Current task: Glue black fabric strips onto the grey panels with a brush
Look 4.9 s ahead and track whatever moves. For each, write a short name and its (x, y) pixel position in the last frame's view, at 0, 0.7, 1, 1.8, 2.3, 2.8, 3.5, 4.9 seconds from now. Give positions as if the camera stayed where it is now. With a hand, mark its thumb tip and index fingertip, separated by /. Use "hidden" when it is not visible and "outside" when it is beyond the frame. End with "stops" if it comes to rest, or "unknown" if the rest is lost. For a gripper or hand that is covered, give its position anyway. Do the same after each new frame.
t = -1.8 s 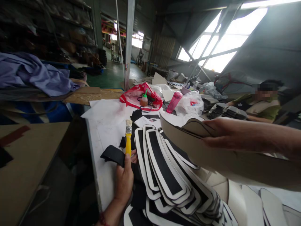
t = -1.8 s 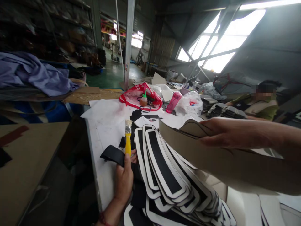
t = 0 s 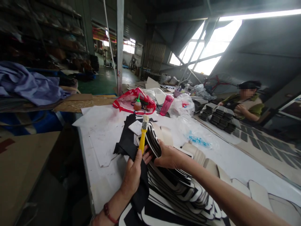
yellow-handled glue brush: (143, 134) (137, 137) (144, 137) (152, 130) (136, 135) (140, 138) (163, 138) (162, 137)
bunch of black fabric strips: (129, 149) (124, 151) (134, 146) (143, 141) (126, 151) (127, 154) (151, 142) (152, 142)
stack of grey panels with black strips glued on: (158, 146) (171, 141) (165, 155) (176, 152) (202, 171) (180, 167) (181, 181) (195, 187)
left hand: (140, 148)/(145, 144) (135, 151)/(140, 150) (143, 147)/(146, 147) (151, 140)/(157, 142) (137, 148)/(144, 151) (139, 152)/(145, 154) (160, 148)/(162, 152) (160, 148)/(161, 152)
right hand: (153, 162)/(158, 140) (179, 152)/(176, 145) (162, 167)/(170, 147) (176, 156)/(175, 145) (202, 174)/(192, 155) (192, 178)/(189, 164) (189, 200)/(183, 172) (233, 179)/(215, 184)

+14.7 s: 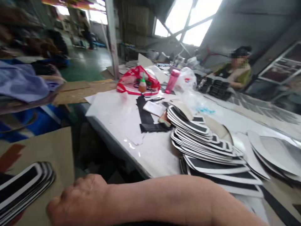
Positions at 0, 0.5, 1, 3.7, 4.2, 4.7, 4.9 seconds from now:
yellow-handled glue brush: hidden (211, 217) outside hidden hidden hidden outside
bunch of black fabric strips: hidden hidden (258, 215) hidden (202, 108) (232, 127) (238, 130)
stack of plain grey panels: (220, 131) (220, 131) (220, 131) (220, 131) (220, 131) (220, 131) (224, 138)
right hand: (54, 217)/(64, 210) outside outside unknown

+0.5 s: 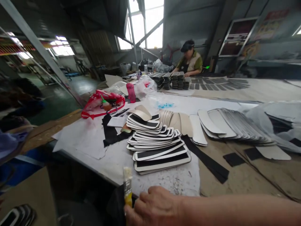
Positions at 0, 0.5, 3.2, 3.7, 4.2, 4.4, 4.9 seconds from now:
yellow-handled glue brush: (128, 190) (208, 161) hidden hidden hidden (224, 148) (231, 149)
bunch of black fabric strips: hidden (170, 176) hidden (154, 107) (180, 113) (185, 114) (181, 113)
stack of plain grey panels: (176, 122) (176, 122) (176, 122) (176, 122) (176, 122) (179, 124) (171, 125)
right hand: outside/(129, 210) (214, 158)/(203, 155) unknown

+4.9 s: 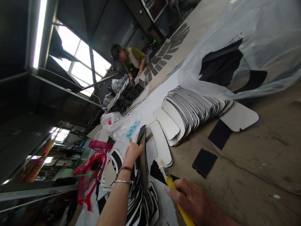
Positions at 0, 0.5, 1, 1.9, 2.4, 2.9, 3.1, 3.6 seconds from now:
yellow-handled glue brush: (171, 186) (172, 188) (171, 186) (179, 185) outside outside outside outside
bunch of black fabric strips: (141, 135) (140, 139) (130, 142) (90, 173) outside (170, 219) outside outside
stack of plain grey panels: (143, 154) (143, 154) (135, 151) (110, 172) outside outside outside outside
left hand: (143, 145)/(139, 146) (146, 151)/(140, 153) (135, 152)/(131, 154) (112, 170)/(110, 167) outside outside/(177, 219) outside outside
right hand: (178, 200)/(168, 192) (177, 199)/(168, 192) (177, 198)/(168, 191) (178, 193)/(168, 187) outside/(241, 216) (294, 216)/(279, 192) (298, 223)/(284, 196) outside/(289, 204)

